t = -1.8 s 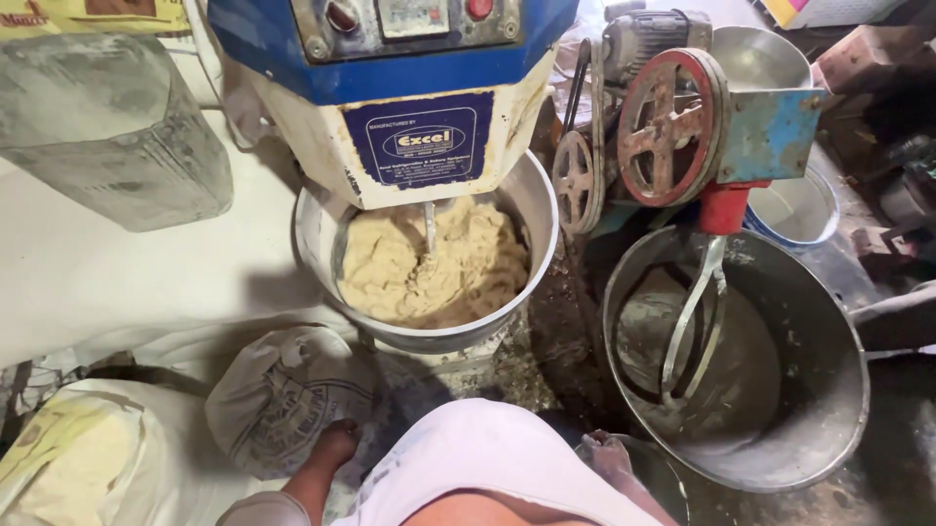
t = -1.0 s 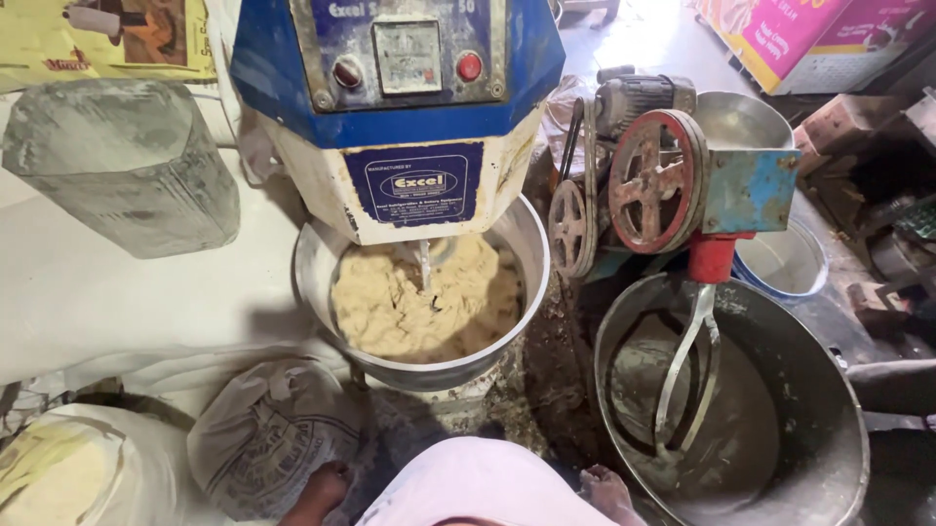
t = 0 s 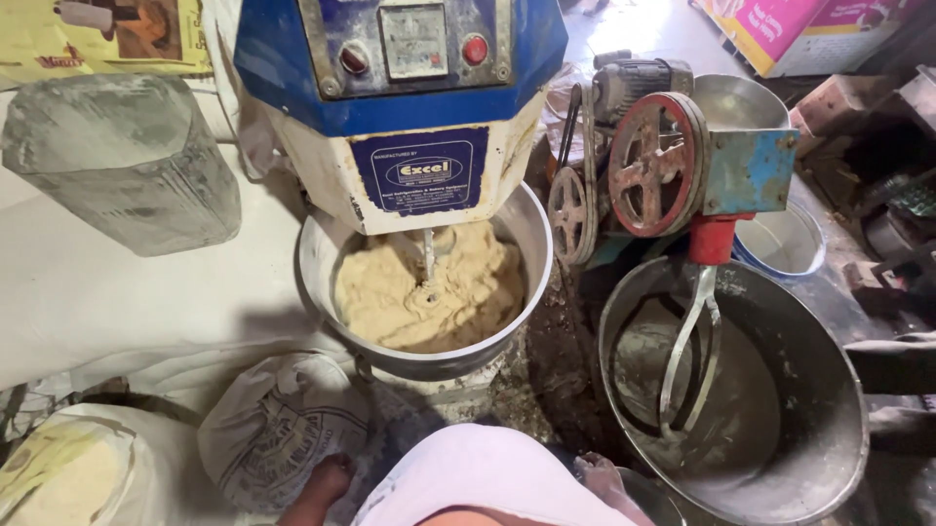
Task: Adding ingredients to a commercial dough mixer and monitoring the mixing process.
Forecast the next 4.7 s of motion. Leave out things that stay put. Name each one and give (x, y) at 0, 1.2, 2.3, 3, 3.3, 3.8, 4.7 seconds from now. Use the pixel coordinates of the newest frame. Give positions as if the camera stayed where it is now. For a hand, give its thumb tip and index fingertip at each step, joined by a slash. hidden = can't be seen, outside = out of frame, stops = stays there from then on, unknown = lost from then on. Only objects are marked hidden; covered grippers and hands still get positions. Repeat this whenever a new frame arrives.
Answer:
left hand: (358, 464)/(353, 459) (359, 450)/(352, 445) (353, 466)/(353, 457) (337, 467)/(334, 466) (331, 472)/(329, 473) (321, 470)/(320, 472) (316, 480)/(314, 480)
right hand: (575, 459)/(576, 464) (579, 461)/(581, 465) (578, 469)/(578, 475) (564, 460)/(568, 459) (554, 462)/(555, 461) (546, 478)/(557, 470) (537, 474)/(549, 464)

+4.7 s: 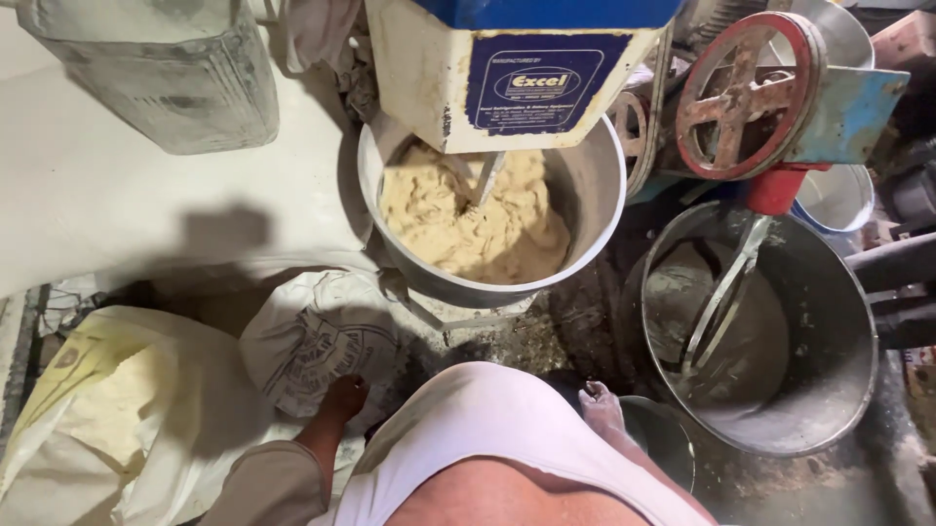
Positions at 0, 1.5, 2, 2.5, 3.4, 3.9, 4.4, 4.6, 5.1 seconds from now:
left hand: (369, 381)/(365, 381) (404, 380)/(399, 374) (408, 380)/(400, 379) (398, 392)/(391, 388) (383, 380)/(377, 379) (367, 401)/(364, 405) (365, 378)/(370, 373) (364, 396)/(373, 388) (486, 454)/(491, 456)
right hand: (582, 390)/(590, 382) (608, 384)/(608, 385) (619, 382)/(620, 375) (610, 297)/(608, 302) (600, 338)/(599, 343) (597, 431)/(601, 432) (596, 489)/(601, 488) (609, 508)/(609, 506) outside

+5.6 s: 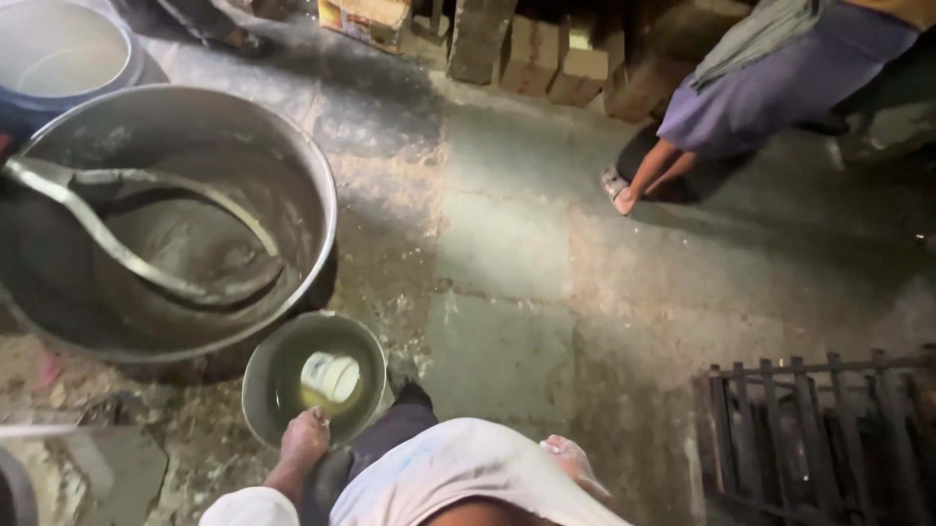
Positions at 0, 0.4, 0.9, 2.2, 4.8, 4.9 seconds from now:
left hand: (325, 419)/(324, 415) (349, 312)/(349, 306) (376, 229)/(380, 226) outside outside outside
right hand: (543, 445)/(546, 446) (580, 334)/(577, 342) (584, 253)/(584, 261) (511, 31)/(507, 40) (458, 59)/(457, 67) (449, 65)/(449, 71)

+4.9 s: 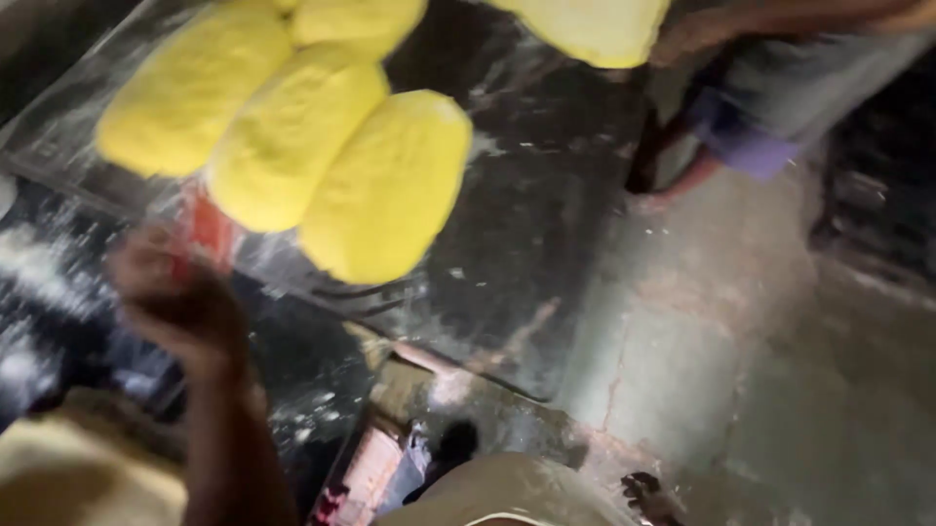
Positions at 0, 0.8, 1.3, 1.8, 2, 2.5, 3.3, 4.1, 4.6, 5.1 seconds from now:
red plastic dough scraper: (206, 231) (846, 488) outside outside outside outside outside outside outside outside
left hand: (147, 284)/(176, 266) outside outside outside outside outside outside outside outside outside
right hand: (632, 472)/(622, 467) outside outside outside outside outside outside unknown

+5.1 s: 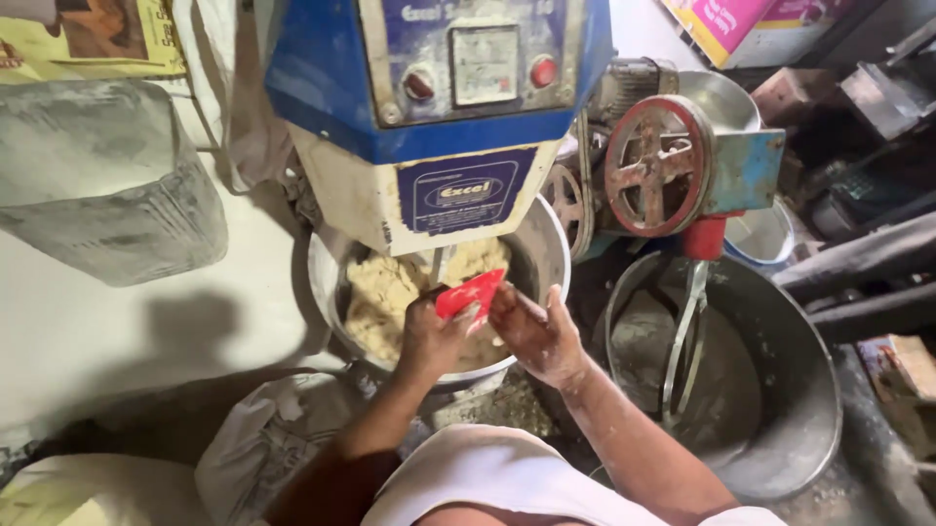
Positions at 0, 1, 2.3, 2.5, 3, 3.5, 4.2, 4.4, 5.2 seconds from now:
red plastic dough scraper: (471, 295) (490, 302) (467, 289) (510, 309) (616, 379) (577, 341) (550, 332) (540, 326) (575, 349)
left hand: (472, 310)/(470, 303) (498, 317)/(482, 304) (481, 300)/(476, 290) (513, 319)/(503, 319) (596, 390)/(608, 376) (572, 354)/(574, 342) (556, 346)/(540, 337) (545, 337)/(533, 327) (555, 347)/(550, 337)
right hand: (560, 284)/(492, 287) (507, 373)/(492, 350) (570, 292)/(505, 283) (665, 232)/(572, 192) (786, 245)/(664, 175) (792, 281)/(636, 221) (667, 301)/(522, 256) (657, 301)/(516, 260) (631, 236)/(538, 217)

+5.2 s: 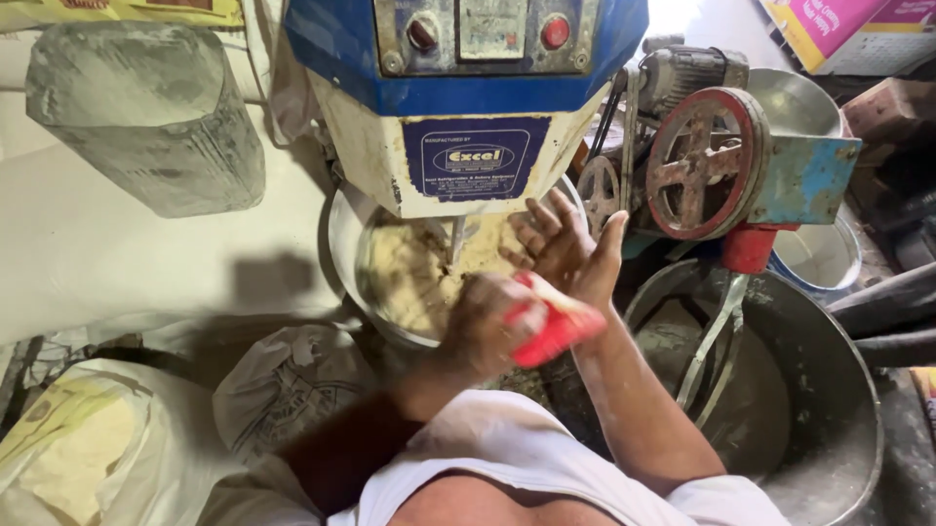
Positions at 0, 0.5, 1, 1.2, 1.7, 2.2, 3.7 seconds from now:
red plastic dough scraper: (553, 321) (571, 338) (546, 292) (565, 324) (495, 275) (548, 323) (520, 283)
left hand: (534, 317)/(527, 304) (557, 340)/(561, 341) (548, 311)/(544, 289) (549, 323)/(543, 303) (497, 286)/(488, 270) (533, 331)/(532, 316) (523, 297)/(512, 276)
right hand: (630, 212)/(543, 186) (618, 229)/(532, 215) (576, 254)/(512, 250) (594, 232)/(536, 224) (532, 298)/(535, 260) (572, 241)/(522, 237) (552, 264)/(490, 263)

